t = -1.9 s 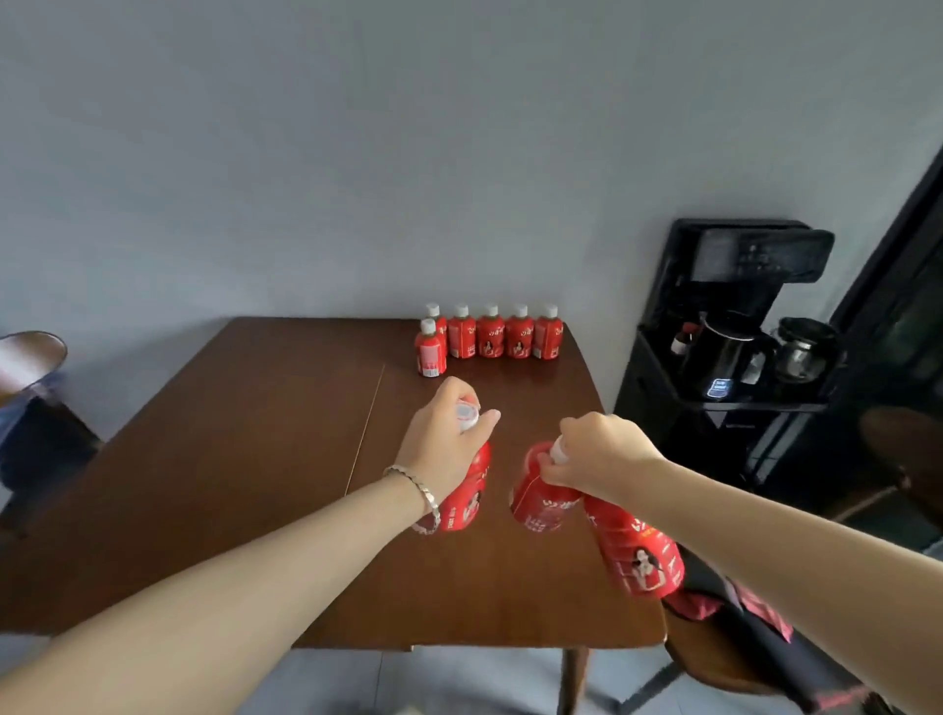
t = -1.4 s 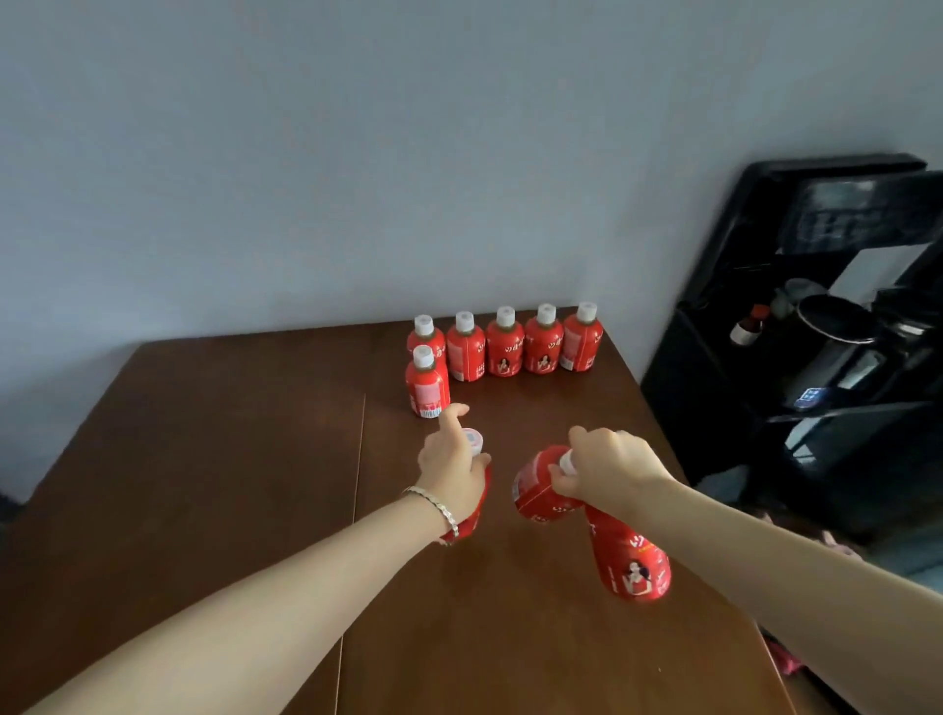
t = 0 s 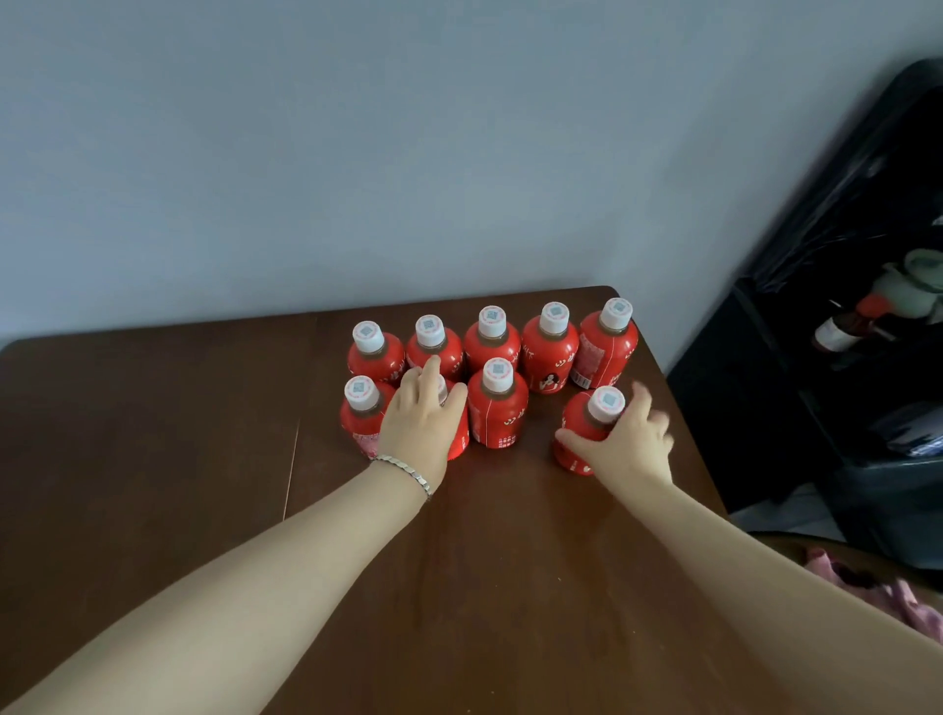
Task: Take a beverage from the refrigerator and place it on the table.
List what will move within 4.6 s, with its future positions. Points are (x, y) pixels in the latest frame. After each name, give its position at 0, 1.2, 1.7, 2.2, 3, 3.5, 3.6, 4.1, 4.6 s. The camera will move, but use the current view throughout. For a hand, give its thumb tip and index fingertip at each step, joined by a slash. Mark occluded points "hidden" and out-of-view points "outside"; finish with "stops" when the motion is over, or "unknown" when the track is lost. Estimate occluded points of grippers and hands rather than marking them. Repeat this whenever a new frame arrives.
red juice bottle with white cap: (588, 429) (551, 399) (551, 399) (551, 399) (551, 399) hidden hidden hidden hidden

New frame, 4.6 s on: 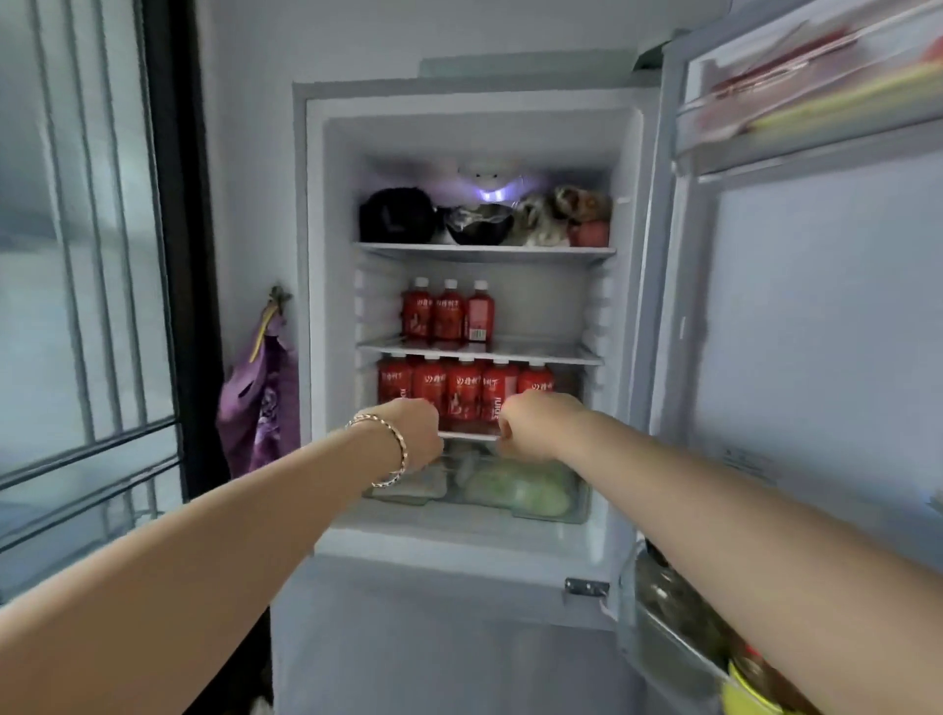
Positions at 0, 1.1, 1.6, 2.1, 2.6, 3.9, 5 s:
red juice bottle with white cap: (418, 311) (416, 291) (423, 302) (421, 301) (417, 298) hidden hidden
left hand: (430, 431)/(422, 437) (440, 296)/(414, 279) (439, 293)/(424, 287) (451, 304)/(444, 282) (453, 294)/(443, 278) unknown
right hand: (502, 439)/(509, 442) (435, 287)/(472, 289) (462, 283)/(488, 291) (471, 281)/(498, 288) (489, 281)/(496, 301) unknown

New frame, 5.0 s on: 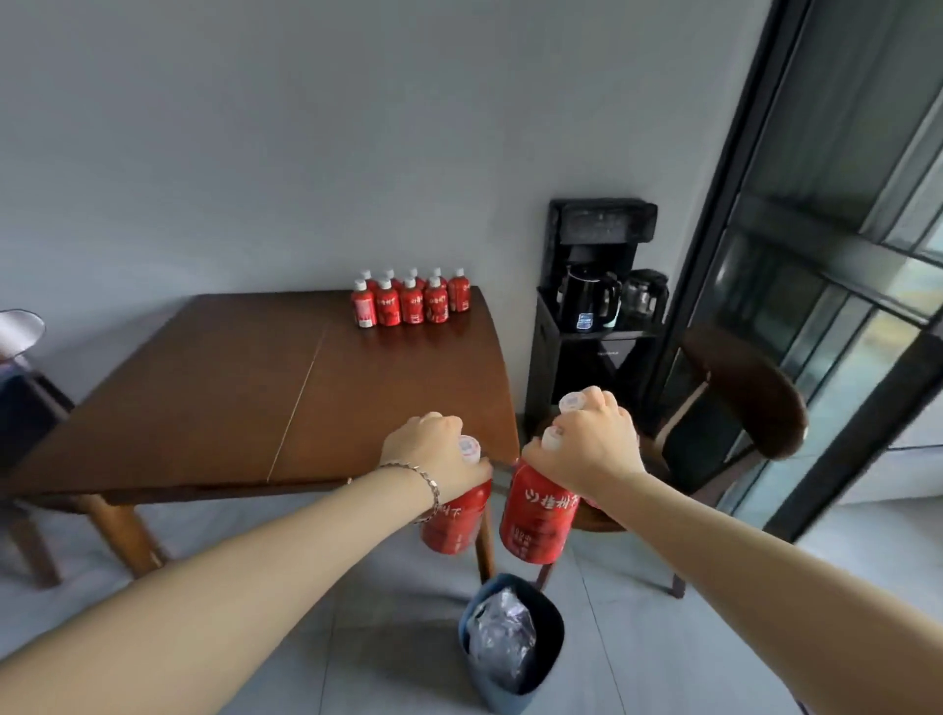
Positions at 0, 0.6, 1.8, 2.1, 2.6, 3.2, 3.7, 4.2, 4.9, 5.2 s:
red juice bottle with white cap: (455, 509) (344, 351) (347, 292) (349, 296) (350, 296) (350, 296) (356, 307) (357, 305) (348, 309) (348, 309)
red juice bottle with white cap: (538, 507) (394, 366) (375, 304) (378, 305) (379, 304) (378, 300) (380, 307) stops
red juice bottle with white cap: (575, 442) (416, 333) (396, 298) (425, 305) (445, 292) stops
left hand: (493, 453)/(458, 447) (371, 334)/(350, 333) (378, 311)/(377, 295) (385, 313)/(381, 299) (385, 315)/(380, 301) (387, 319)/(381, 301) (369, 317)/(352, 310) (371, 314)/(353, 307) (374, 307)/(371, 314) (417, 300)/(419, 306)
right hand: (529, 435)/(555, 440) (392, 328)/(408, 340) (371, 300)/(386, 312) (422, 302)/(428, 285) (442, 301)/(449, 273) (443, 318)/(464, 314) (370, 325)/(392, 320) (373, 326)/(395, 323) (385, 322)/(391, 331) (418, 319)/(420, 330)

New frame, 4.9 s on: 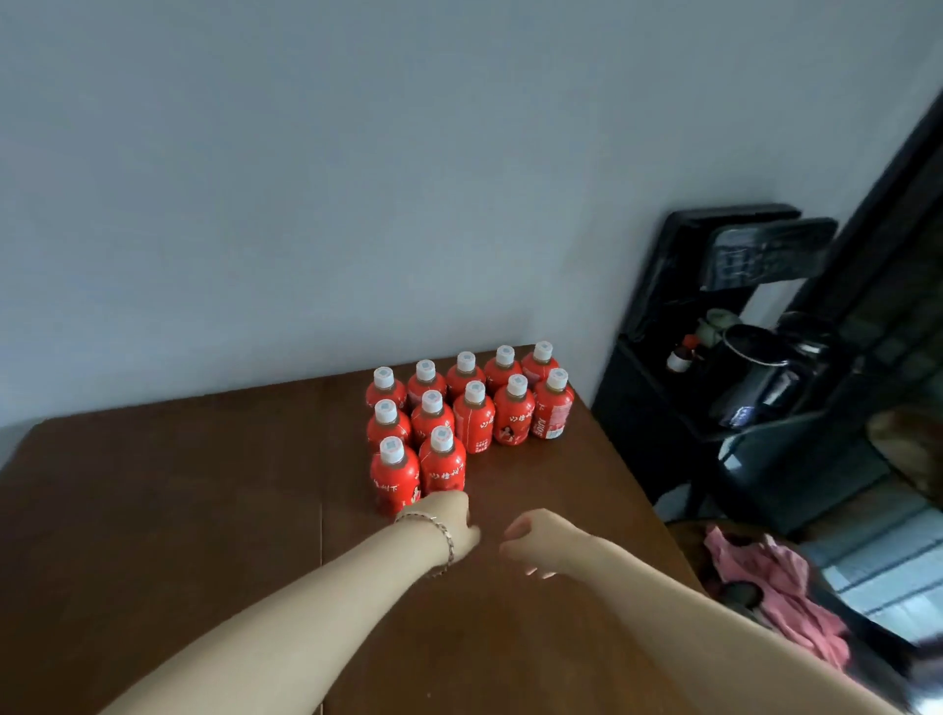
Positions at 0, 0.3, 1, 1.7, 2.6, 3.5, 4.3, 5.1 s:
left hand: (478, 520)/(462, 520) (668, 605)/(652, 594) unknown
right hand: (503, 547)/(505, 547) (694, 677)/(688, 691) unknown

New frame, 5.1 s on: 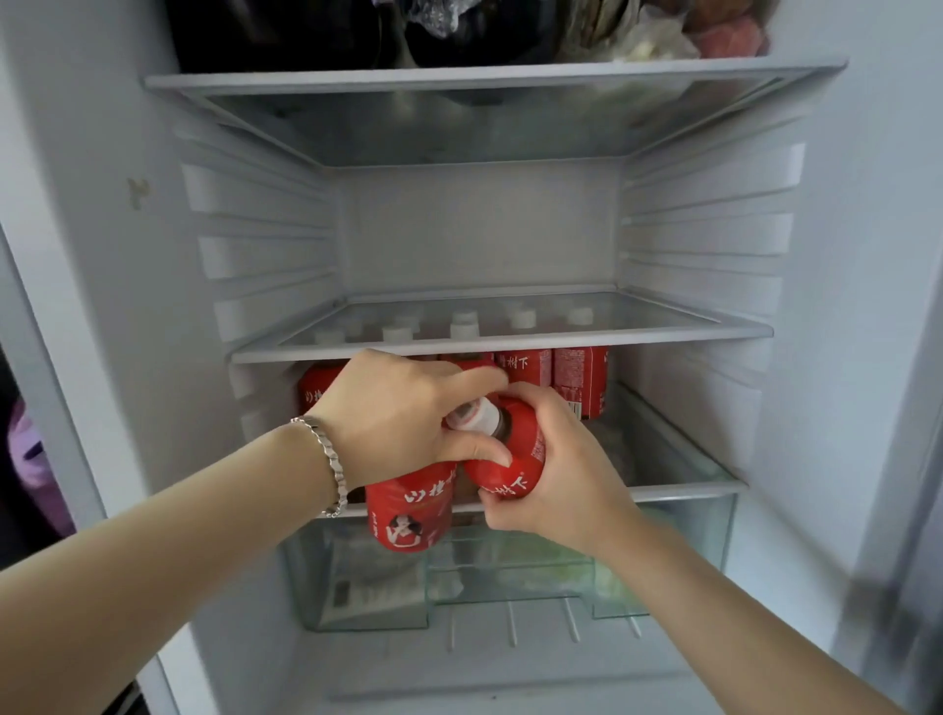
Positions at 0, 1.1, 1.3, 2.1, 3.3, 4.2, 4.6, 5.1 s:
red juice bottle with white cap: (411, 497) (308, 484) (307, 489) (301, 495) (268, 576) hidden hidden hidden
red juice bottle with white cap: (504, 445) (443, 453) (442, 453) (436, 457) (430, 495) hidden hidden hidden
red juice bottle with white cap: (466, 363) (521, 393) (580, 419) (594, 429) (544, 460) hidden hidden hidden
left hand: (522, 449)/(492, 395) (441, 412)/(388, 415) (439, 411)/(387, 402) (435, 421)/(393, 400) (458, 455)/(391, 433) unknown
right hand: (472, 498)/(488, 387) (473, 397)/(517, 356) (533, 404)/(593, 360) (554, 388)/(593, 371) (489, 394)/(522, 396) unknown

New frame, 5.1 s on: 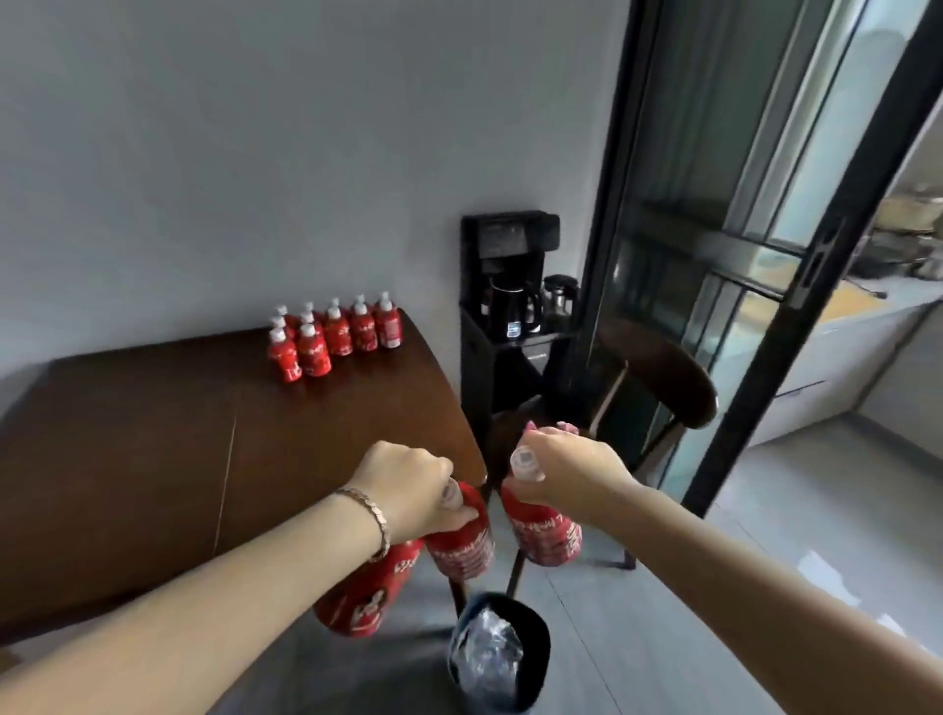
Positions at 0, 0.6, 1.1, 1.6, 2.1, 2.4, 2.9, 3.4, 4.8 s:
red juice bottle with white cap: (368, 584) (291, 416) (277, 369) (287, 364) (314, 364) (355, 337) (365, 338) (363, 336) hidden
red juice bottle with white cap: (458, 531) (340, 378) (313, 343) (318, 342) (343, 345) (385, 329) (390, 339) (388, 338) hidden
red juice bottle with white cap: (539, 515) (389, 378) (353, 350) (330, 339) (330, 333) (330, 333) (330, 333) (330, 333) hidden
left hand: (482, 503)/(441, 486) (350, 368)/(321, 365) (325, 336)/(307, 342) (323, 342)/(307, 353) (353, 338)/(341, 335) (376, 324)/(362, 320) (360, 358)/(361, 336) (353, 357)/(365, 337) outside
right hand: (499, 474)/(514, 450) (364, 358)/(376, 349) (343, 336)/(352, 333) (323, 323)/(330, 328) (338, 364)/(336, 343) (372, 340)/(389, 323) (380, 351)/(399, 338) (386, 354)/(393, 353) outside

